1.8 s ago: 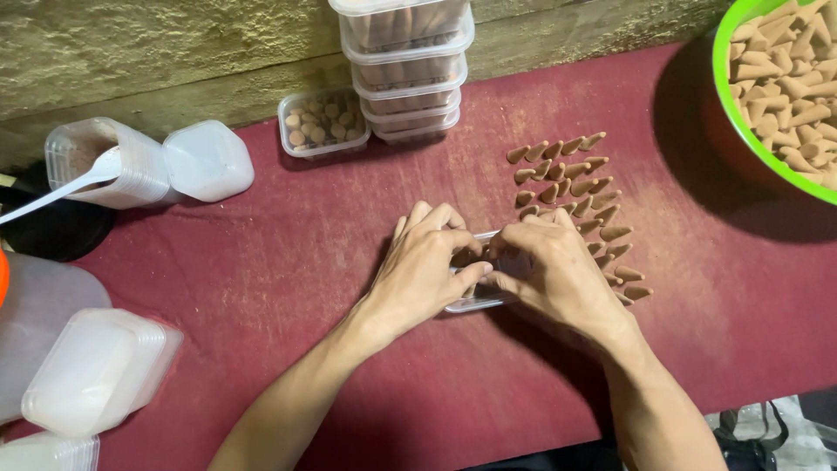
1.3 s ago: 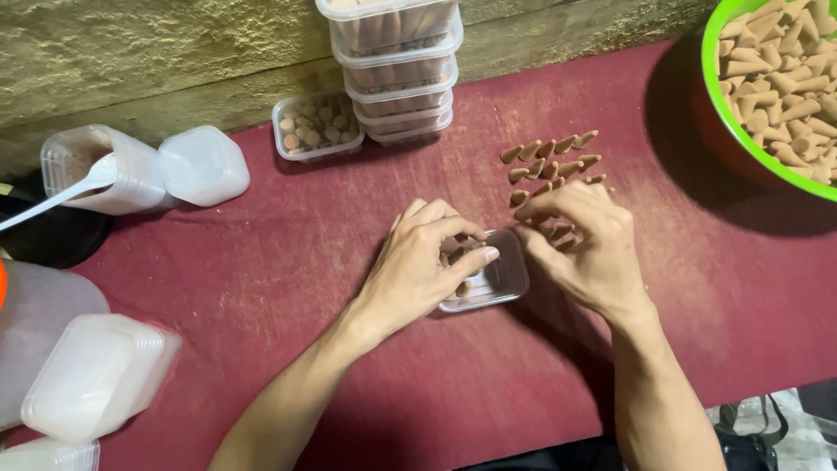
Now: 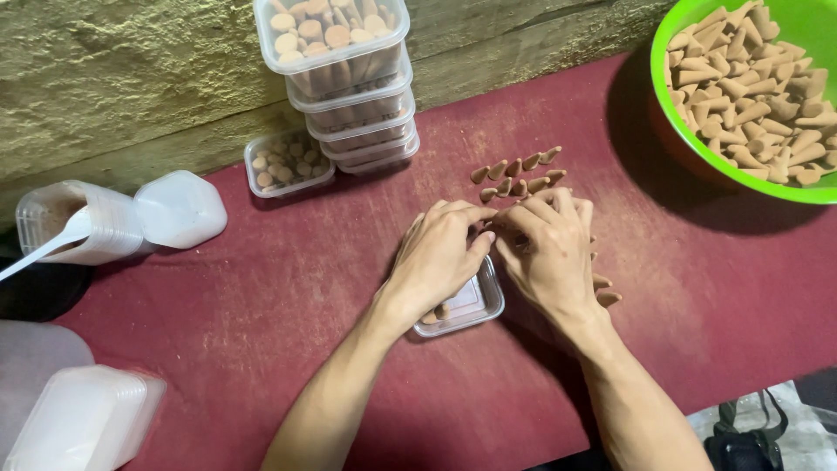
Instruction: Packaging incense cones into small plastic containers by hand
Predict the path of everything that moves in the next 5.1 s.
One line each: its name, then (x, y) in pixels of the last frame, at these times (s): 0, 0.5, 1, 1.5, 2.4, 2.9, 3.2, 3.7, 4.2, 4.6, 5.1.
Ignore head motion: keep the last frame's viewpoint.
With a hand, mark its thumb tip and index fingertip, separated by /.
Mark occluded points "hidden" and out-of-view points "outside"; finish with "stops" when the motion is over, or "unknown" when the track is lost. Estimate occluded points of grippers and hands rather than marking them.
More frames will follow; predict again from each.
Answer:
brown incense cone: (489, 226) (489, 224) (484, 240) (458, 281) (447, 296) (446, 298) (446, 297) (447, 296) hidden hidden hidden
left hand: (489, 235)/(495, 214) (481, 235)/(497, 216) (480, 252)/(491, 238) (457, 298)/(460, 283) (444, 312)/(449, 304) (441, 313)/(445, 301) (441, 317)/(440, 311) (441, 320)/(440, 314) (459, 337)/(444, 304) (466, 350)/(446, 275) (470, 310)/(462, 268)
right hand: (498, 239)/(500, 227) (492, 230)/(496, 226) (486, 243)/(492, 239) (462, 286)/(467, 287) (448, 317)/(451, 313) (451, 323)/(457, 318) (454, 323)/(456, 315) (459, 325)/(450, 315) (452, 304)/(455, 301) (452, 283)/(459, 282) (527, 210)/(527, 200)

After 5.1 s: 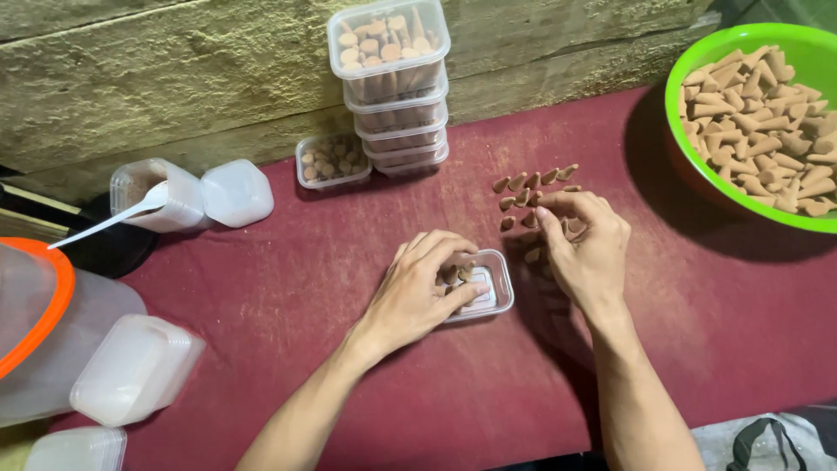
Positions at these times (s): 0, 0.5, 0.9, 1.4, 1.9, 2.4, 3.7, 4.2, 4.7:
brown incense cone: (507, 224) (504, 217) (508, 218) (502, 221) (457, 263) (430, 291) (485, 298) (483, 297) hidden
left hand: (481, 293)/(477, 256) (495, 221)/(505, 213) (505, 227)/(508, 223) (497, 237)/(504, 218) (444, 295)/(454, 264) (409, 332)/(423, 296) (475, 343)/(475, 303) (474, 340)/(476, 303) (519, 333)/(526, 300)
right hand: (539, 211)/(540, 202) (518, 232)/(518, 218) (519, 230)/(519, 223) (508, 230)/(509, 220) (461, 270)/(463, 265) (431, 299)/(433, 292) (491, 309)/(492, 304) (490, 310)/(489, 305) (557, 301)/(560, 300)

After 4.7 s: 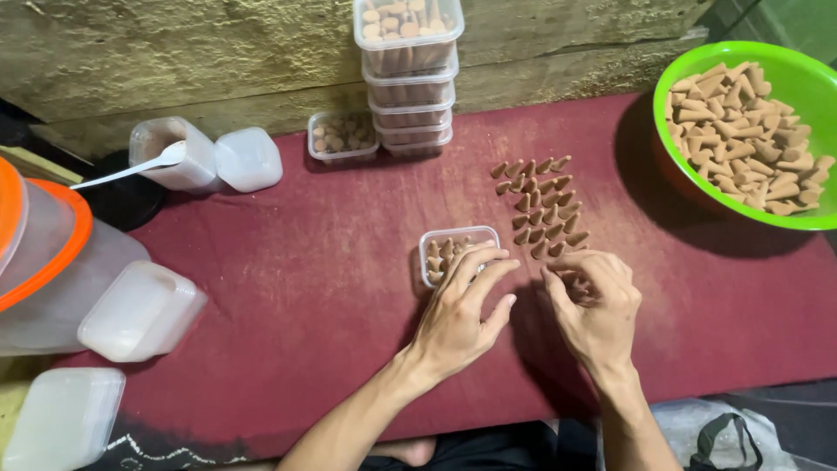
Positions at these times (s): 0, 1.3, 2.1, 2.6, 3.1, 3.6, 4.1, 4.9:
brown incense cone: hidden (590, 289) (585, 291) (587, 292) (575, 296) (524, 279) (494, 260) (484, 251)
left hand: (511, 296)/(520, 264) (572, 311)/(595, 283) (572, 303)/(591, 279) (562, 308)/(590, 282) (553, 308)/(577, 286) (523, 288)/(525, 270) (491, 260)/(489, 255) (482, 247)/(476, 252)
right hand: (547, 272)/(551, 269) (590, 294)/(602, 286) (586, 289)/(595, 288) (586, 293)/(594, 292) (572, 299)/(583, 297) (521, 284)/(530, 279) (490, 269)/(497, 254) (486, 257)/(482, 247)

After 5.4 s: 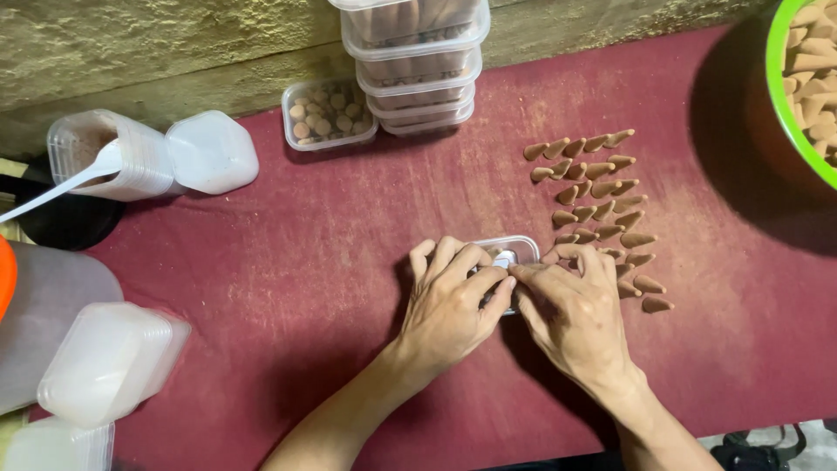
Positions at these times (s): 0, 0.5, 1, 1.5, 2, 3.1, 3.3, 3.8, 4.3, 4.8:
left hand: (511, 278)/(502, 281) (510, 280)/(501, 284) (509, 281)/(499, 281) (508, 280)/(500, 282) (508, 281)/(502, 284) (520, 297)/(514, 287) (538, 315)/(531, 296) (627, 352)/(633, 332) (677, 347)/(692, 318) (655, 336)/(669, 297)
right hand: (519, 285)/(514, 273) (516, 292)/(512, 279) (518, 290)/(518, 285) (513, 289)/(508, 277) (515, 291)/(511, 278) (510, 324)/(525, 275) (537, 328)/(551, 285) (626, 333)/(656, 306) (662, 320)/(707, 291) (653, 307)/(676, 289)

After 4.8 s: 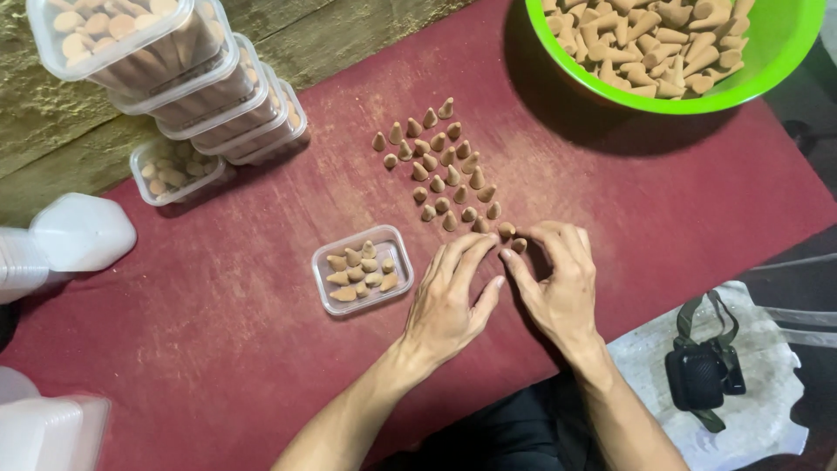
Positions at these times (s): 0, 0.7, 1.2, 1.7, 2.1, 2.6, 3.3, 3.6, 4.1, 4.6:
brown incense cone: (518, 245) (520, 247) (515, 239) (501, 253) (470, 253) (407, 243) (378, 245) stops
left hand: (500, 275)/(497, 238) (505, 281)/(505, 248) (498, 282)/(498, 249) (486, 286)/(495, 256) (446, 275)/(456, 257) (392, 263)/(394, 240) (362, 263)/(363, 253) stops
right hand: (503, 249)/(517, 228) (509, 254)/(525, 238) (498, 242)/(516, 223) (491, 269)/(503, 250) (454, 259)/(464, 242) (394, 255)/(400, 238) (367, 259)/(369, 247) (373, 262)/(374, 252) stops

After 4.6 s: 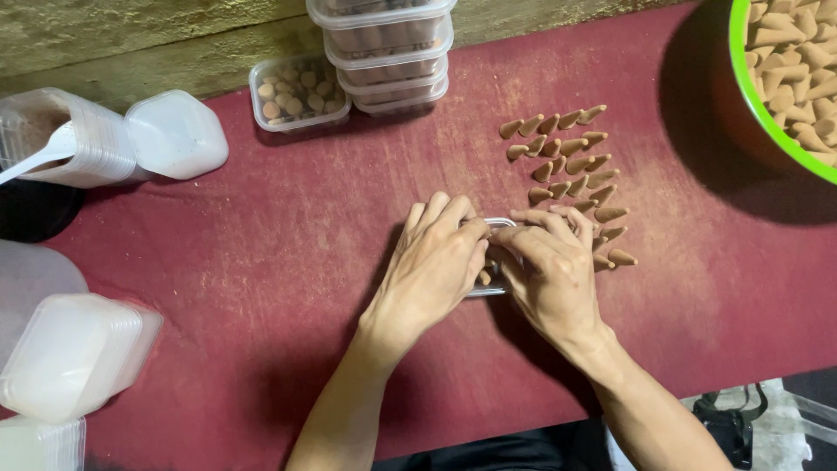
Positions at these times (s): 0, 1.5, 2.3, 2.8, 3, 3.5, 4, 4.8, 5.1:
brown incense cone: (621, 258) (621, 258) (621, 258) (621, 258) (621, 258) (616, 261) (610, 270) (554, 264) (545, 262)
left hand: (484, 246)/(480, 244) (572, 279)/(592, 255) (604, 321)/(635, 270) (599, 320)/(626, 266) (600, 322)/(624, 266) (605, 316)/(629, 272) (587, 299)/(621, 270) (544, 268)/(548, 267) (536, 271)/(548, 265)
right hand: (493, 251)/(492, 242) (608, 249)/(612, 245) (612, 273)/(631, 257) (606, 270)/(621, 259) (605, 270)/(620, 261) (607, 279)/(619, 268) (601, 279)/(613, 269) (552, 277)/(562, 263) (533, 274)/(556, 259)

